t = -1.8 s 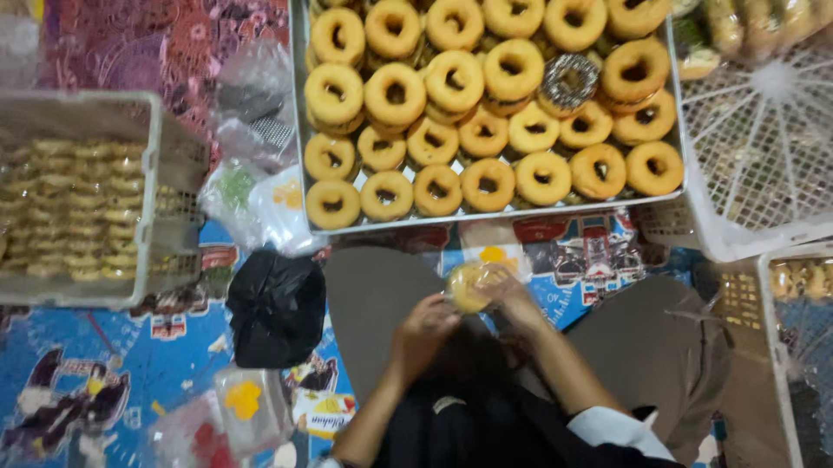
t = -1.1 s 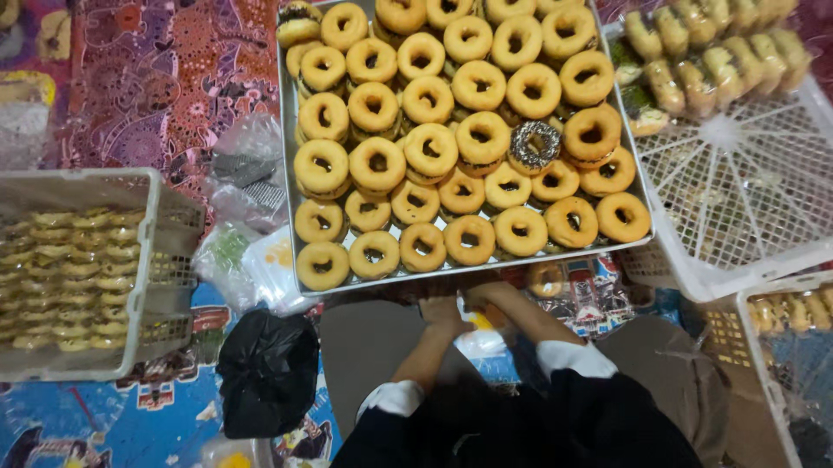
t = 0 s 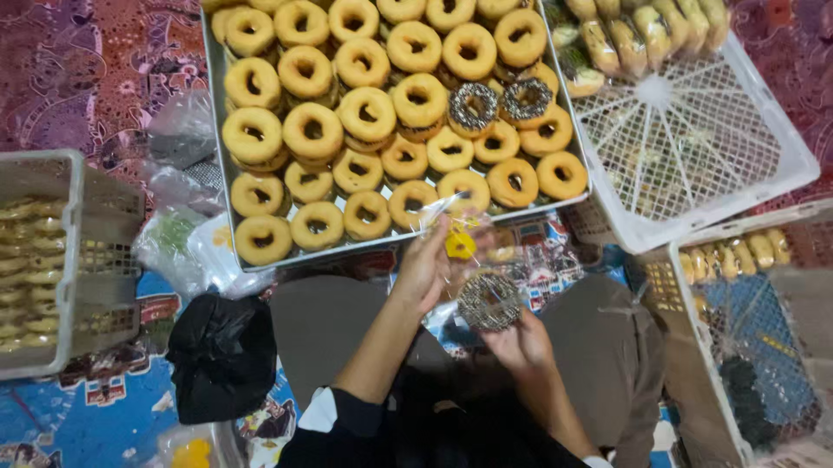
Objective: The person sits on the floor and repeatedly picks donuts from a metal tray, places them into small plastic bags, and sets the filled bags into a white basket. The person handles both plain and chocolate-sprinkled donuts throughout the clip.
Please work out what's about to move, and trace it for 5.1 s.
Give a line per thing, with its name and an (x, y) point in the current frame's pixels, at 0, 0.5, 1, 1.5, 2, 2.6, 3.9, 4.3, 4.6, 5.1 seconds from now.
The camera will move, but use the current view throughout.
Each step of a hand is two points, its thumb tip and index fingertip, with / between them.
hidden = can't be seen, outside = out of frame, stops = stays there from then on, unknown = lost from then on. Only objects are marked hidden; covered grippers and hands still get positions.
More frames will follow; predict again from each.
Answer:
chocolate-sprinkled donut: (489, 300) (496, 294) (497, 315) (445, 305) (391, 295) (461, 270) hidden (507, 252) stops
clear bag with yellow logo: (459, 247) (495, 280) (505, 326) (443, 315) (387, 305) (460, 270) hidden (507, 252) stops
left hand: (442, 219)/(467, 213) (506, 275)/(514, 260) (480, 291)/(486, 276) (504, 407)/(519, 402) (379, 329)/(372, 326) (430, 320)/(438, 316) (428, 277)/(412, 266) (431, 279)/(407, 264) (432, 288)/(409, 265) (447, 297)/(428, 264)
right hand: (517, 303)/(491, 284) (525, 313)/(524, 272) (514, 295)/(509, 283) (530, 383)/(515, 343) (426, 308)/(419, 307) (461, 294)/(460, 291) (483, 247)/(487, 240) (439, 283)/(467, 259) (442, 336)/(469, 279) (447, 275)/(447, 258)

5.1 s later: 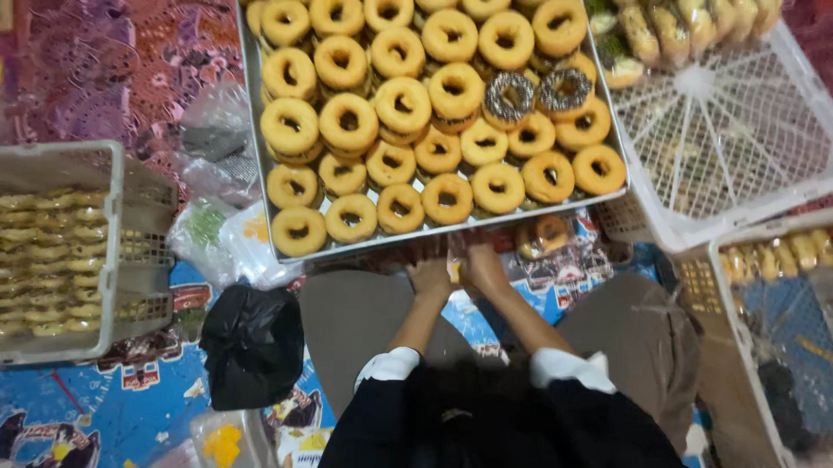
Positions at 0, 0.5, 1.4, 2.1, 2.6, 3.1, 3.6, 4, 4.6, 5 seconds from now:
donut in clear plastic bag: (551, 233) (551, 233) (551, 233) (551, 233) (551, 233) (551, 233) (551, 233) (591, 234) outside (792, 304)
chocolate-sprinkled donut: (530, 241) (530, 241) (530, 241) (530, 241) (530, 241) (530, 241) (530, 241) (556, 247) outside (756, 312)
chocolate-sprinkled donut: (454, 90) (454, 90) (500, 281) (524, 268) (532, 389) (451, 352) (487, 280) (544, 255) (800, 340) (725, 324)
clear bag with yellow logo: (530, 241) (530, 241) (530, 241) (530, 241) (530, 241) (530, 241) (530, 241) (556, 247) outside (760, 311)
clear bag with yellow logo: (454, 269) (462, 263) (470, 219) (523, 268) (530, 381) (453, 348) (487, 280) (545, 254) (808, 338) (731, 322)
left hand: (466, 287)/(445, 255) (461, 264)/(418, 247) (443, 187)/(473, 176) (511, 269)/(503, 245) (522, 363)/(538, 364) (417, 330)/(430, 327) (473, 300)/(469, 292) (533, 258)/(520, 247) (568, 319)/(579, 315) (492, 325)/(494, 309)
right hand: (465, 265)/(465, 248) (471, 272)/(458, 259) (529, 275)/(502, 261) (546, 283)/(540, 267) (575, 350)/(568, 328) (467, 311)/(462, 318) (497, 283)/(500, 276) (554, 249)/(562, 246) (791, 345)/outside (753, 304)/(802, 292)

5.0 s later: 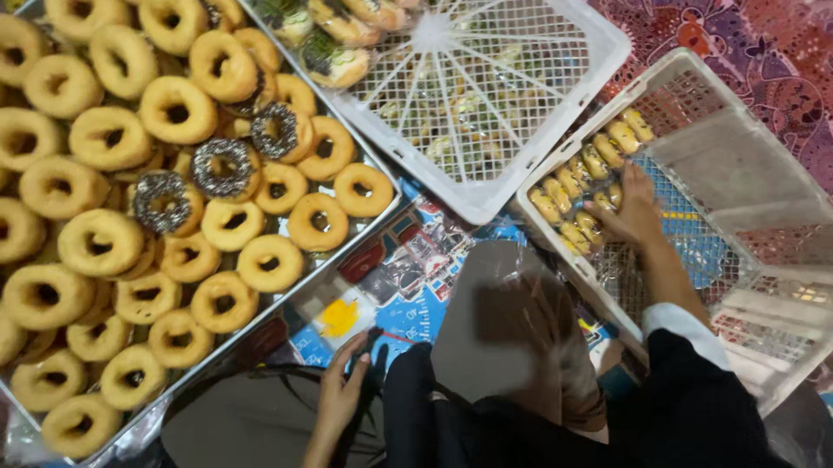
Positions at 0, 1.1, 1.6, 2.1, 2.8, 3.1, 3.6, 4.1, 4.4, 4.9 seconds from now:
chocolate-sprinkled donut: (100, 242) (100, 242) (100, 242) (112, 251) (313, 337) (310, 352) (308, 424) (283, 457) outside (327, 353)
clear bag with yellow logo: (588, 224) (596, 209) stops
clear bag with yellow logo: hidden hidden (320, 331) (119, 433) (209, 357) (273, 360) (285, 438) (272, 466) outside (329, 352)
left hand: (369, 357)/(367, 337) (330, 327)/(303, 313) (343, 327)/(300, 299) (126, 413)/(161, 379) (202, 321)/(226, 288) (278, 332)/(281, 300) (285, 383)/(303, 361) outside/(344, 463) (247, 449)/(260, 436) (323, 405)/(312, 383)
right hand: (597, 200)/(633, 166) (453, 252)/(443, 250) (308, 292)/(301, 287) (144, 305)/(109, 291) (341, 328)/(320, 319) (334, 343)/(328, 302) (327, 377)/(304, 367) (391, 419)/(373, 385) (294, 396)/(291, 400) (347, 339)/(347, 323)

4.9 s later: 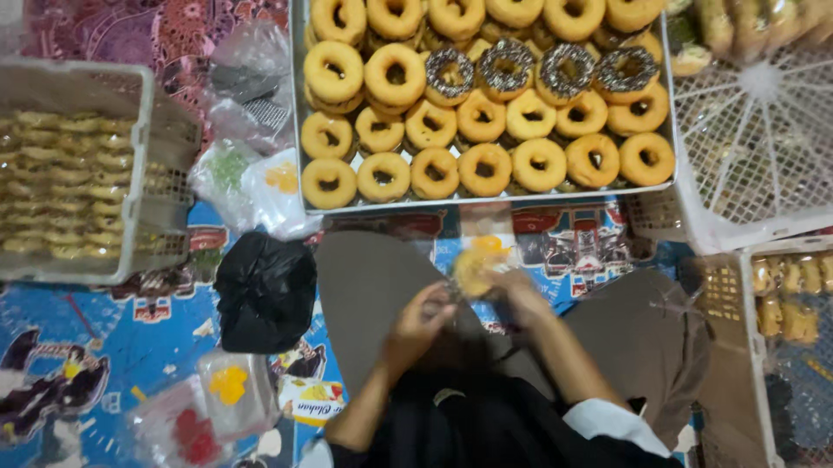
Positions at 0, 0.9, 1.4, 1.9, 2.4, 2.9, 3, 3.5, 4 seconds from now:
chocolate-sprinkled donut: (476, 272) (569, 230) stops
chocolate-sprinkled donut: (396, 74) (396, 74) (447, 128) (522, 266) (536, 264) (539, 266) (535, 259) (533, 255) (535, 247)
clear bag with yellow logo: (476, 272) (569, 231) stops
clear bag with yellow logo: hidden (452, 248) (379, 203) (514, 210) (526, 221) (514, 220) (510, 220) (502, 220) (526, 234)
left hand: (441, 308)/(438, 287) (429, 257)/(418, 240) (355, 191)/(377, 181) (531, 230)/(535, 206) (519, 201)/(543, 200) (505, 201)/(532, 198) (499, 201)/(527, 199) (488, 201)/(505, 191) (529, 234)/(524, 215)
right hand: (486, 274)/(488, 263) (455, 294)/(440, 266) (463, 157)/(458, 147) (548, 272)/(535, 242) (566, 279)/(564, 233) (573, 255)/(553, 234) (581, 260)/(561, 242) (580, 260)/(572, 251) (561, 275)/(587, 242)

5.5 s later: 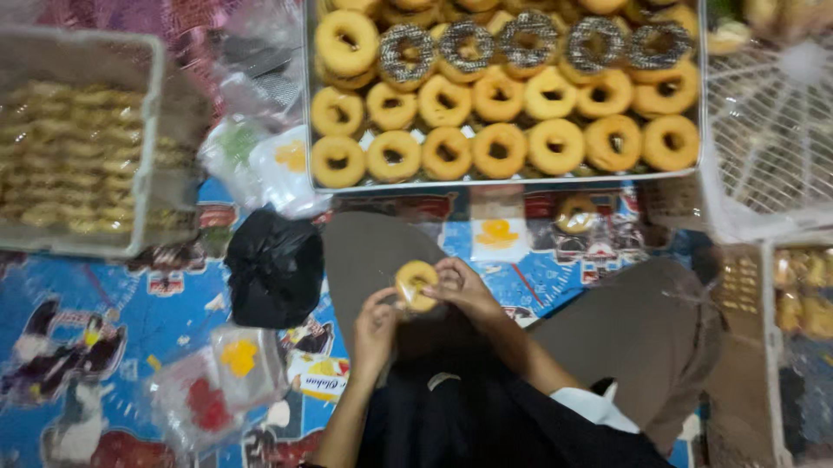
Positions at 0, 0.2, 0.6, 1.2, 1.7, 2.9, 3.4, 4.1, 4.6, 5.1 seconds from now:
chocolate-sprinkled donut: (575, 214) hidden hidden hidden hidden hidden hidden (578, 237) (803, 356) outside
chocolate-sprinkled donut: (416, 285) (553, 213) (576, 223) (576, 223) (576, 223) (576, 223) (576, 223) (573, 238) (807, 369) outside
chocolate-sprinkled donut: (346, 43) (346, 43) (346, 43) (346, 43) (447, 259) (543, 386) (462, 357) (572, 238) (799, 383) outside
clear bag with yellow logo: (575, 214) hidden hidden hidden hidden hidden hidden (577, 237) (802, 356) outside
clear bag with yellow logo: (416, 285) (553, 213) (576, 223) (576, 223) (576, 223) (576, 223) (576, 223) (573, 238) (804, 369) outside
clear bag with yellow logo: hidden hidden (480, 246) (275, 242) (373, 199) (538, 369) (463, 355) (571, 238) (785, 384) outside
left hand: (403, 305)/(406, 299) (471, 267)/(468, 240) (473, 251)/(458, 207) (276, 241)/(299, 224) (363, 176)/(391, 163) (530, 349)/(542, 347) (435, 296)/(451, 295) (559, 236)/(551, 222) (593, 340)/(603, 307) (495, 303)/(496, 282)
right hand: (438, 290)/(440, 282) (556, 216)/(577, 210) (466, 226)/(467, 220) (358, 143)/(356, 115) (486, 240)/(459, 232) (641, 257)/(640, 226) (494, 283)/(475, 290) (573, 235)/(579, 236) (760, 401)/outside outside

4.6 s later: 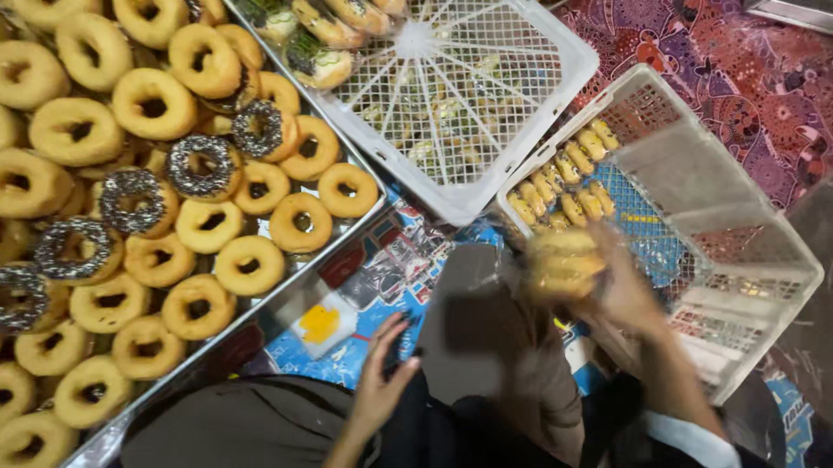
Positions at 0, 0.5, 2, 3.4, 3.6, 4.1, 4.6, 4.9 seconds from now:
chocolate-sprinkled donut: (568, 243) (584, 200) (584, 200) (584, 200) (584, 200) (584, 200) (584, 200) hidden
chocolate-sprinkled donut: (565, 263) (591, 194) (582, 226) (582, 226) (582, 226) hidden hidden hidden
chocolate-sprinkled donut: (562, 283) (603, 185) hidden (543, 369) hidden hidden hidden hidden
chocolate-sprinkled donut: (260, 129) (260, 129) (283, 198) hidden (376, 436) outside (373, 269) (377, 265)
clear bag with yellow logo: (568, 243) (586, 203) (586, 203) (586, 203) (586, 203) hidden hidden hidden
clear bag with yellow logo: (565, 263) (591, 194) (585, 221) (585, 221) hidden hidden hidden hidden
clear bag with yellow logo: (562, 283) (603, 185) hidden (543, 369) hidden hidden hidden hidden
clear bag with yellow logo: hidden hidden (196, 346) outside (379, 437) outside (373, 269) (377, 265)
left hand: (417, 360)/(406, 323) (332, 381)/(323, 359) (137, 364)/(180, 312) outside outside outside (310, 338)/(268, 314) (321, 333)/(281, 312)
right hand: (563, 303)/(589, 217) (595, 159)/(606, 163) (276, 258)/(285, 130) (412, 387)/(375, 357) outside/(350, 454) (265, 463)/(268, 452) (333, 279)/(334, 255) (304, 316)/(294, 301)

